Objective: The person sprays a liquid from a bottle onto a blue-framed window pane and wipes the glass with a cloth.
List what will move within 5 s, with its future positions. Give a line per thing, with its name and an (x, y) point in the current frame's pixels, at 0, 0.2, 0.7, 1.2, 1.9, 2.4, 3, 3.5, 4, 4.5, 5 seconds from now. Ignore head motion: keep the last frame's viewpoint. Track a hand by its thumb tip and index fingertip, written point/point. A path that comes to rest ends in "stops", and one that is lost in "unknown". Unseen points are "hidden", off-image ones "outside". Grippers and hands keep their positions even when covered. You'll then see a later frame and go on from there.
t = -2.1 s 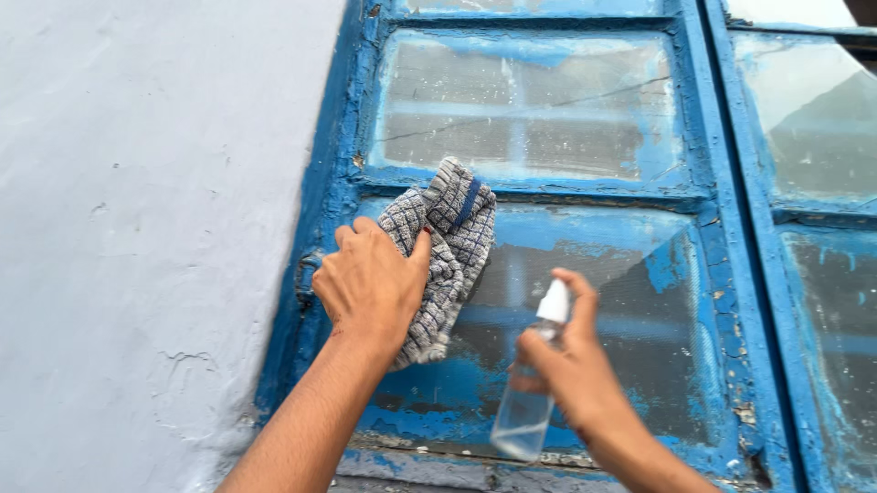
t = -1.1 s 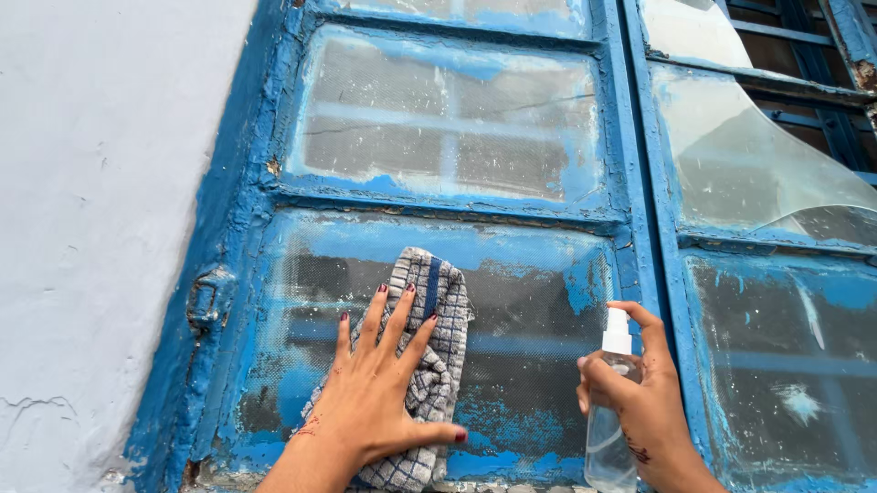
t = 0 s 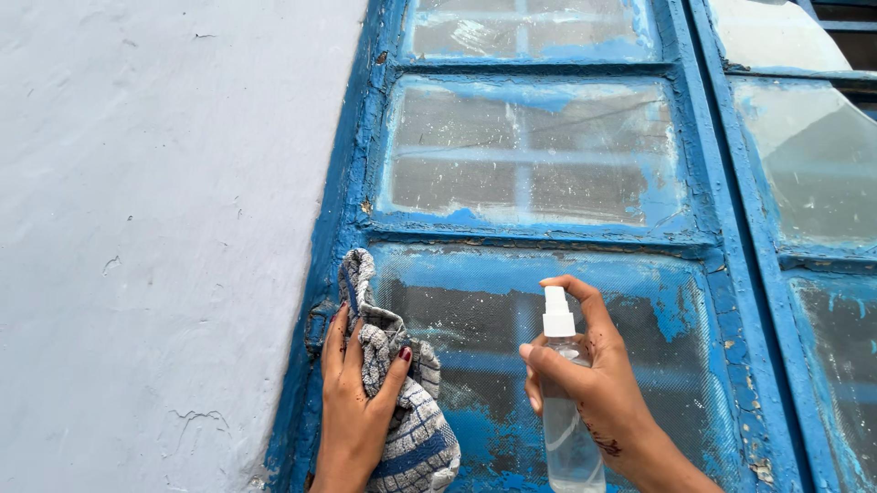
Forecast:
grey checked cloth with blue stripes: (391, 383) (390, 385) (415, 401) (459, 420) (622, 357) (667, 446) (547, 340) (522, 432) (405, 354) (566, 411) (441, 368)
clear spray bottle with white nozzle: (569, 394) (581, 428) (725, 492) outside (806, 412) (772, 419) (762, 417) (720, 403) (687, 407) (688, 415) (680, 417)
left hand: (406, 352)/(363, 320) (407, 357)/(366, 322) (434, 371)/(393, 331) (493, 412)/(463, 343) (679, 345)/(658, 293) (708, 476)/(716, 403) (583, 327)/(560, 280) (562, 466)/(558, 397) (432, 326)/(394, 290) (589, 450)/(592, 382) (499, 368)/(460, 305)
right hand: (523, 349)/(543, 284) (533, 388)/(541, 320) (677, 462)/(679, 389) (792, 438)/(809, 374) (794, 360)/(840, 318) (748, 372)/(774, 323) (737, 376)/(758, 325) (688, 364)/(719, 317) (659, 359)/(685, 308) (663, 369)/(690, 320) (654, 372)/(678, 321)

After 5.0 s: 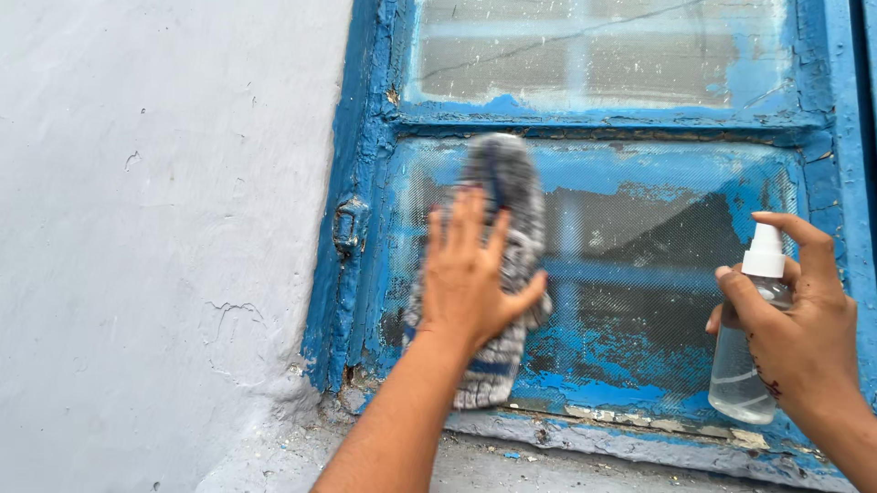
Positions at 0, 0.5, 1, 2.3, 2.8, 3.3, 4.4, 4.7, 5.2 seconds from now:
grey checked cloth with blue stripes: (480, 274) (431, 261) (560, 315) (470, 285) (584, 349) (481, 266) (677, 372) (586, 357) (660, 376)
clear spray bottle with white nozzle: (752, 326) (756, 330) (751, 331) (718, 364) (785, 323) (847, 334) (854, 335) (857, 332) (856, 328)
left hand: (544, 275)/(501, 208) (475, 232)/(435, 193) (614, 346)/(619, 284) (500, 240)/(467, 212) (653, 405)/(658, 344) (527, 234)/(501, 191) (762, 440)/(784, 396) (618, 392)/(651, 363) (746, 422)/(770, 366)
right hand: (726, 278)/(765, 220) (726, 280)/(764, 221) (719, 280)/(754, 223) (670, 310)/(676, 264) (757, 271)/(783, 218) (835, 274)/outside (842, 279)/outside (833, 275)/outside (843, 271)/outside

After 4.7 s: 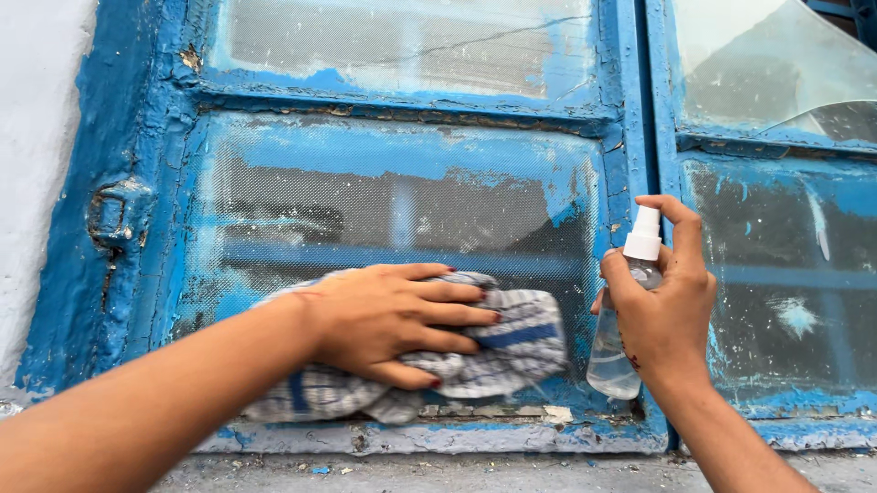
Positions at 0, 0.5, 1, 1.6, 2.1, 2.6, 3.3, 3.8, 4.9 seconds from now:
grey checked cloth with blue stripes: (404, 349) (485, 360) (235, 258) (345, 315) (232, 311) (236, 253) (249, 279) (251, 282) (365, 332)
clear spray bottle with white nozzle: (628, 304) (629, 300) (616, 306) (607, 321) (588, 317) (452, 334) (492, 341) (531, 371) (542, 348)
left hand: (432, 383)/(470, 349) (551, 398)/(575, 342) (290, 246)/(289, 184) (391, 313)/(402, 251) (268, 326)/(253, 260) (276, 225)/(254, 174) (283, 244)/(267, 203) (301, 268)/(271, 206) (421, 363)/(434, 303)
right hand: (611, 253)/(643, 200) (619, 249)/(653, 198) (602, 254)/(631, 203) (584, 272)/(607, 219) (564, 274)/(582, 217) (416, 290)/(429, 231) (463, 283)/(470, 223) (497, 315)/(488, 264) (521, 288)/(528, 235)

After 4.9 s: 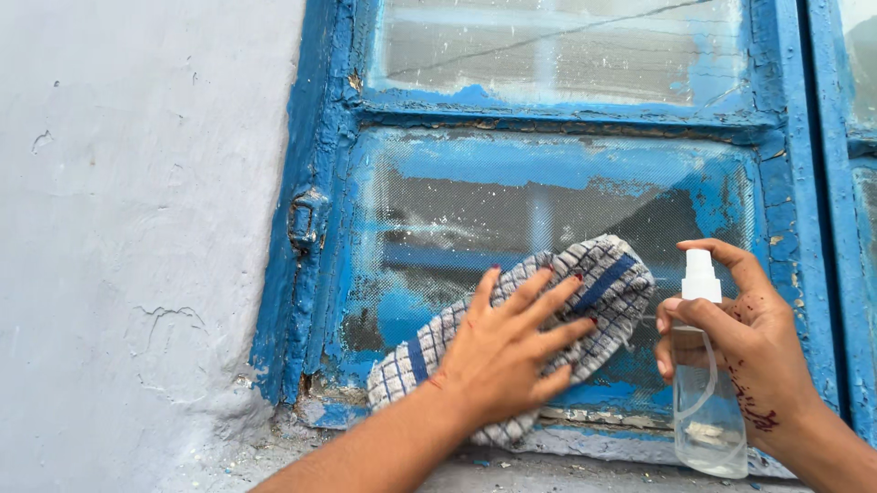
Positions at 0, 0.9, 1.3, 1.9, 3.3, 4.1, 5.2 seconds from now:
grey checked cloth with blue stripes: (514, 340) (410, 276) (454, 299) (531, 235) (647, 230) (621, 305) (453, 244)
clear spray bottle with white nozzle: (706, 366) (717, 366) (710, 358) (730, 343) (830, 358) (827, 356) (821, 368)
left hand: (575, 373)/(583, 314) (457, 251)/(445, 204) (525, 287)/(509, 234) (585, 225)/(580, 182) (700, 225)/(706, 173) (667, 335)/(672, 270) (479, 234)/(462, 181)
right hand: (681, 303)/(682, 249) (691, 303)/(695, 246) (686, 295)/(696, 239) (708, 288)/(730, 228) (808, 299)/(841, 241) (791, 305)/(817, 249) (779, 313)/(797, 256)

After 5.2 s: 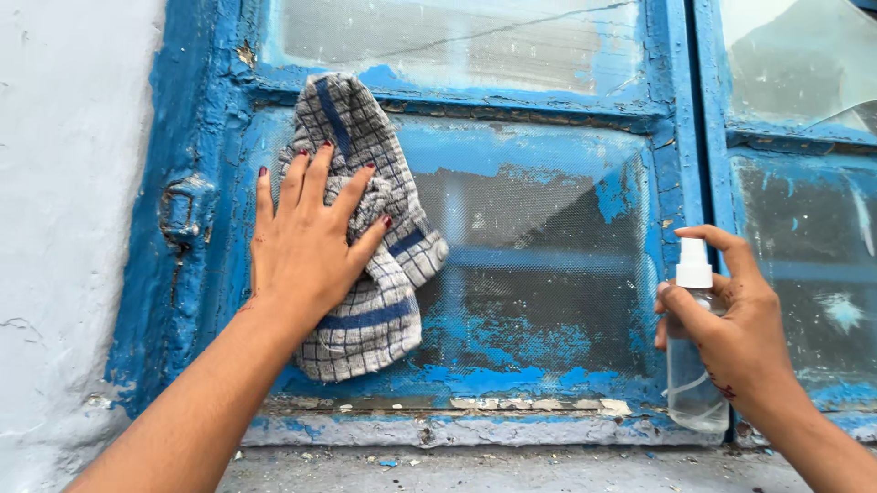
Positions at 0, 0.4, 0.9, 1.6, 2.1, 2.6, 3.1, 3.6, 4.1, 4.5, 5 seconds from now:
grey checked cloth with blue stripes: (356, 230) (479, 306) (337, 248) (288, 240) (295, 244) (314, 254) (412, 299) (339, 254) (359, 255) (301, 251) (358, 270)
clear spray bottle with white nozzle: (696, 338) (692, 339) (687, 342) (539, 336) (546, 375) (551, 347) stops
left hand: (383, 219)/(364, 163) (497, 344)/(517, 292) (383, 248)/(367, 189) (319, 223)/(294, 172) (322, 222)/(297, 173) (366, 239)/(325, 181) (450, 317)/(468, 263) (386, 245)/(360, 189) (398, 249)/(392, 195) (345, 233)/(319, 185) (398, 268)/(398, 215)
right hand: (663, 289)/(679, 235) (660, 294)/(677, 239) (655, 297)/(670, 242) (506, 283)/(508, 223) (494, 322)/(480, 270) (512, 290)/(518, 241) (523, 293)/(527, 240) (517, 293)/(521, 238) stops

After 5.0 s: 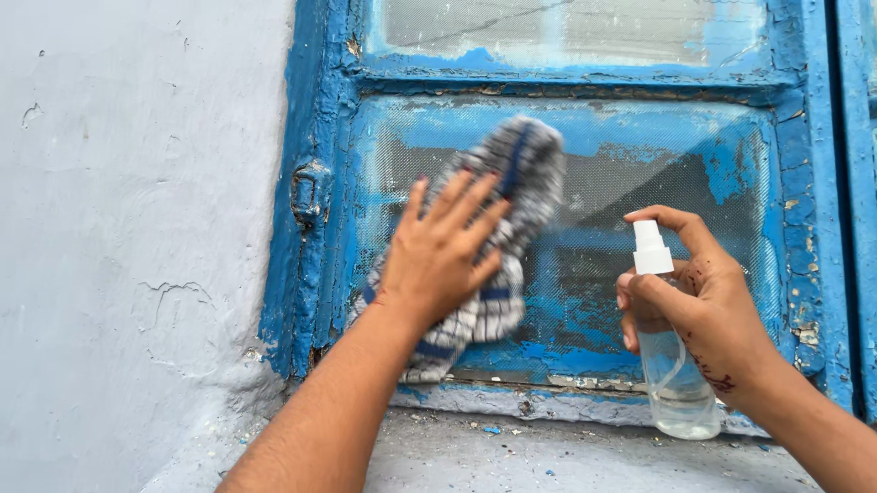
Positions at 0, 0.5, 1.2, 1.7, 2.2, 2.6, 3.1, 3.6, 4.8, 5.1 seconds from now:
grey checked cloth with blue stripes: (463, 253) (474, 253) (432, 245) (427, 234) (504, 289) (404, 229) (505, 320) (441, 249) (400, 225) (413, 246)
left hand: (502, 252)/(502, 200) (546, 281)/(499, 206) (484, 236)/(472, 175) (464, 222)/(458, 168) (555, 326)/(586, 270) (440, 201)/(415, 152) (575, 356)/(610, 308) (494, 247)/(485, 188) (439, 203)/(422, 149) (475, 235)/(433, 175)

